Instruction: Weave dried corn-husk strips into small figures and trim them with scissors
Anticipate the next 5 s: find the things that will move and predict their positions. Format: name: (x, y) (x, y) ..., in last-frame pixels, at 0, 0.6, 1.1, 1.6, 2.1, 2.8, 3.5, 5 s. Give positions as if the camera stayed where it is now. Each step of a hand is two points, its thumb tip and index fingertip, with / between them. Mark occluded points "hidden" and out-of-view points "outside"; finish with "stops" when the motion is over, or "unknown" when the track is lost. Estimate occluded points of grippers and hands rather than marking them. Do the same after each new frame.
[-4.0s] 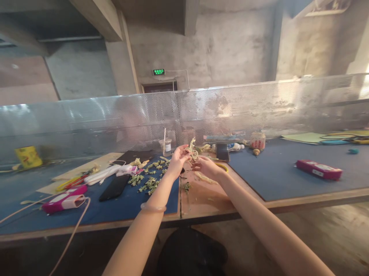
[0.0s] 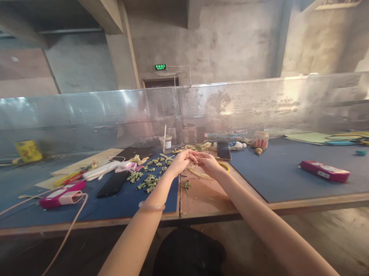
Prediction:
left hand: (191, 162)/(198, 155) (192, 160)/(195, 148) (193, 158)/(191, 146) (191, 156)/(190, 151) (192, 158)/(192, 156) stops

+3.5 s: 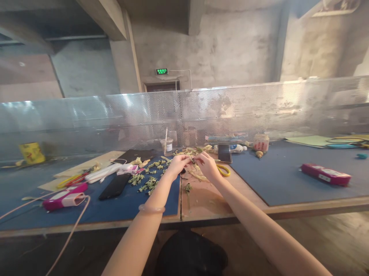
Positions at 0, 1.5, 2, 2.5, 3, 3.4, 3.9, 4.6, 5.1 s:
woven corn-husk figure: (193, 158) (193, 158) (193, 158) (194, 158) (197, 157) (199, 152) stops
left hand: (192, 158)/(194, 161) (193, 158)/(194, 160) (193, 158)/(194, 158) (194, 159)/(194, 160) (197, 162)/(197, 159) (197, 165)/(195, 156) (196, 163)/(194, 158) (195, 158)/(196, 163) (194, 157)/(196, 161)

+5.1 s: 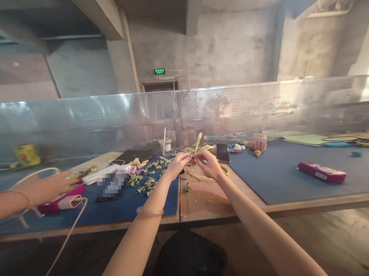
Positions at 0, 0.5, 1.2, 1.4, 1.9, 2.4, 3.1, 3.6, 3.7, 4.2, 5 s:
right hand: (198, 161)/(196, 159) (195, 162)/(194, 163) (196, 159)/(195, 159) (196, 160)/(193, 160) (195, 161)/(192, 161) (197, 161)/(195, 161) (194, 160)/(195, 162) (197, 158)/(201, 163) (197, 159)/(202, 163) (195, 162)/(195, 167) (199, 161)/(202, 167)

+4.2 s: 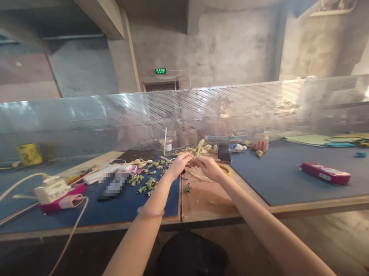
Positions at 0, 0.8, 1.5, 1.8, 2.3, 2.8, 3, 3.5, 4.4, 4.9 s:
left hand: (193, 157)/(193, 162) (193, 160)/(193, 163) (198, 161)/(199, 161) (196, 159)/(197, 160) (196, 158)/(194, 157) (198, 161)/(194, 155) (198, 161)/(192, 154) (198, 162)/(191, 149) (199, 165)/(200, 164) (200, 159)/(201, 167)
right hand: (196, 162)/(196, 167) (200, 161)/(204, 167) (201, 157)/(205, 164) (201, 157)/(202, 163) (200, 160)/(200, 161) (200, 158)/(199, 159) (203, 160)/(199, 156) (197, 163)/(193, 161) (201, 156)/(202, 160) (200, 156)/(201, 159)

